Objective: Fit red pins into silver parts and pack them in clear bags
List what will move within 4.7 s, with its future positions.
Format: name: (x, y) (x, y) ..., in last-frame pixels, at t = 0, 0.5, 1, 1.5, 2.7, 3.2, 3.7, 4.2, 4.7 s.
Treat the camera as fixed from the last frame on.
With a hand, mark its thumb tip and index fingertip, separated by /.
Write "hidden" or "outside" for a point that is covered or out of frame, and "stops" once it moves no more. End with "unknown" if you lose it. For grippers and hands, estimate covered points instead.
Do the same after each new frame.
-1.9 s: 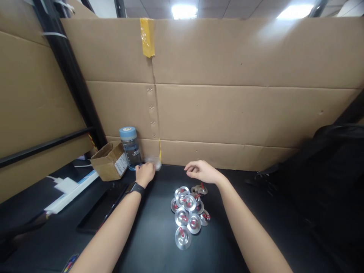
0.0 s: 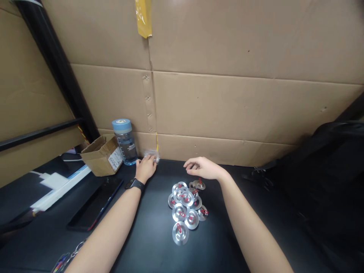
silver disc: (200, 184) (200, 184) (200, 184) (199, 186) (209, 179) (211, 181) (214, 184) (214, 184) hidden
silver disc: hidden hidden hidden hidden (196, 185) (195, 185) (190, 182) (191, 186) (215, 183)
red pin: hidden hidden hidden hidden hidden hidden (188, 181) (185, 183) (169, 178)
left hand: (155, 162)/(156, 160) (153, 164)/(155, 158) (158, 167)/(161, 165) (173, 179)/(178, 179) (168, 175)/(168, 177) (167, 174)/(168, 176) (185, 184)/(187, 182) (181, 182)/(182, 181) (166, 177)/(166, 179)
right hand: (188, 172)/(184, 169) (189, 172)/(185, 167) (198, 180)/(192, 174) (203, 183)/(202, 185) (205, 185)/(205, 178) (200, 186)/(198, 185) (191, 182)/(191, 183) (186, 190)/(190, 181) (212, 189)/(212, 182)

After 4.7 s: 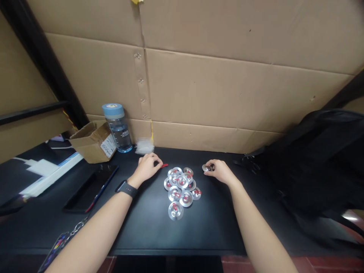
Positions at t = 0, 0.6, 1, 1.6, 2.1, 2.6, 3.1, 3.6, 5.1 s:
silver disc: (182, 181) (182, 181) (186, 173) (185, 169) (207, 162) (208, 167) (207, 166) (207, 166) hidden
silver disc: hidden hidden hidden hidden (186, 179) (186, 179) (183, 179) (183, 169) (208, 167)
red pin: (183, 181) (182, 181) (186, 174) (184, 169) (165, 163) hidden hidden hidden hidden
red pin: hidden hidden hidden hidden hidden hidden hidden (180, 169) (165, 164)
left hand: (162, 163)/(162, 165) (164, 162)/(165, 162) (166, 162)/(168, 163) (181, 171)/(182, 171) (163, 163)/(163, 164) (170, 171)/(168, 173) (166, 165)/(166, 167) (179, 170)/(181, 168) (165, 164)/(161, 167)
right hand: (206, 173)/(206, 168) (185, 189)/(179, 177) (185, 180)/(181, 168) (182, 176)/(188, 165) (205, 168)/(204, 161) (208, 171)/(206, 168) (179, 181)/(177, 181) (188, 166)/(189, 168) (206, 173)/(207, 167)

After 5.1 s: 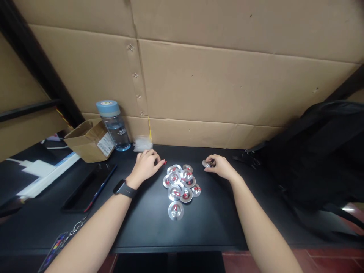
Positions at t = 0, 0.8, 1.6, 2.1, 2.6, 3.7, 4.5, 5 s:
silver disc: (186, 175) (186, 175) (186, 167) (185, 170) (187, 168) (207, 165) stops
silver disc: (175, 177) (175, 177) (175, 177) (175, 177) (175, 177) (175, 177) (181, 167) (181, 170)
red pin: hidden hidden (186, 167) (184, 171) (173, 164) hidden hidden hidden
red pin: hidden hidden hidden hidden hidden hidden (182, 167) (173, 163)
left hand: (164, 161)/(160, 165) (167, 162)/(165, 165) (177, 168)/(177, 166) (179, 171)/(181, 169) (172, 162)/(171, 163) (168, 165)/(168, 166) (175, 167)/(177, 165) (178, 168)/(180, 168)
right hand: (206, 170)/(207, 163) (196, 173)/(194, 167) (191, 165)/(189, 167) (183, 175)/(185, 169) (184, 175)/(182, 165) (185, 174)/(184, 170) (185, 165)/(184, 170) (182, 168)/(186, 172)

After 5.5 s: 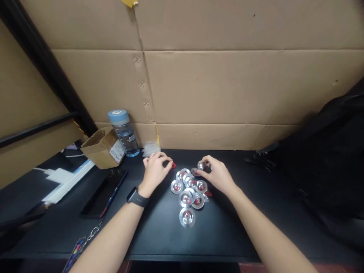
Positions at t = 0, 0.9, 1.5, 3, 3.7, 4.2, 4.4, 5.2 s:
silver disc: (202, 165) (214, 168) (216, 169) (216, 169) hidden hidden hidden hidden
silver disc: (190, 181) (190, 181) (194, 176) (195, 174) (216, 168) stops
red pin: hidden hidden (193, 177) (187, 173) (172, 167) (171, 168) (171, 168) hidden
left hand: (172, 162)/(172, 164) (172, 164)/(167, 170) (172, 170)/(173, 163) (186, 173)/(187, 174) (170, 169)/(169, 169) (172, 170)/(172, 167) (175, 171)/(174, 165) (186, 173)/(189, 172)
right hand: (200, 171)/(202, 165) (206, 173)/(204, 169) (197, 179)/(197, 181) (189, 183)/(191, 167) (218, 173)/(216, 165) (215, 173)/(212, 167) (204, 177)/(201, 170) (198, 173)/(193, 174)

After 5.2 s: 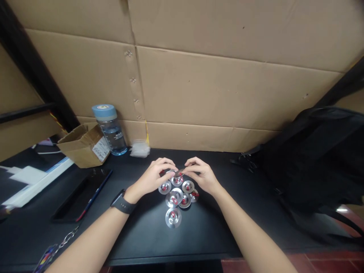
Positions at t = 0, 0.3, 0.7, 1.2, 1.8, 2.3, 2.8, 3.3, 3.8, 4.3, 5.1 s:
silver disc: (180, 173) (180, 175) (192, 170) (205, 167) (202, 168) (204, 168) (204, 168) hidden hidden hidden hidden
silver disc: (177, 180) (177, 180) (177, 180) (177, 180) (177, 180) (180, 174) (180, 173) (202, 166) (204, 167) stops
silver disc: (188, 186) (188, 186) (188, 186) (188, 186) (188, 186) (188, 186) (188, 186) (188, 186) (188, 186) (184, 185) (182, 179)
red pin: (180, 174) (172, 170) (161, 166) (161, 168) (161, 169) hidden hidden hidden hidden hidden hidden
red pin: hidden hidden (178, 180) (178, 180) (178, 180) (181, 175) (179, 174) (161, 168) (161, 168) hidden hidden
red pin: hidden hidden hidden hidden hidden hidden hidden (188, 187) (188, 187) (185, 186) (178, 180)
left hand: (174, 172)/(177, 171) (178, 180)/(179, 179) (162, 165)/(161, 166) (160, 170)/(159, 171) (161, 169)/(161, 170) (174, 174)/(174, 172) (176, 173)/(177, 174) (159, 166)/(158, 168) (158, 167)/(154, 170) (164, 168)/(161, 171) (174, 174)/(175, 176)
right hand: (186, 173)/(182, 173) (182, 179)/(178, 178) (194, 166)/(194, 169) (208, 163)/(208, 167) (191, 170)/(191, 170) (182, 171)/(185, 177) (178, 178)/(184, 176) (197, 172)/(200, 166) (201, 173)/(202, 167) (191, 188)/(187, 187) (184, 181)/(181, 183)

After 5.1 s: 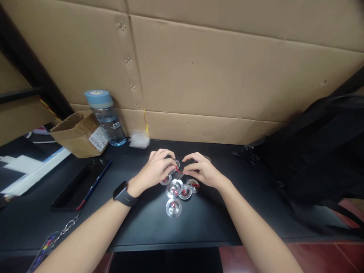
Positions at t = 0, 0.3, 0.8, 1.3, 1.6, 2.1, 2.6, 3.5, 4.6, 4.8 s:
silver disc: (183, 171) (195, 156) (206, 160) (204, 158) (206, 160) (206, 160) (206, 160) hidden hidden hidden
silver disc: (170, 167) (170, 167) (170, 167) (170, 167) (175, 164) (182, 157) (181, 163) (204, 155) hidden hidden
red pin: (179, 171) (161, 153) (161, 160) hidden hidden hidden hidden hidden hidden hidden
red pin: hidden (171, 166) (171, 166) (176, 163) (179, 161) (184, 157) (179, 164) (161, 159) hidden hidden
left hand: (174, 166)/(176, 167) (158, 153)/(158, 153) (159, 159)/(157, 160) (172, 165)/(172, 165) (175, 163)/(176, 164) (172, 156)/(172, 158) (175, 165)/(176, 165) (159, 158)/(158, 160) (166, 178)/(166, 176) (168, 177)/(167, 178)
right hand: (185, 173)/(182, 174) (198, 156)/(196, 155) (210, 156)/(208, 155) (199, 157)/(196, 157) (178, 173)/(179, 158) (180, 165)/(184, 153) (178, 169)/(180, 156) (204, 160)/(202, 153) (192, 166)/(189, 161) (191, 167)/(188, 163)

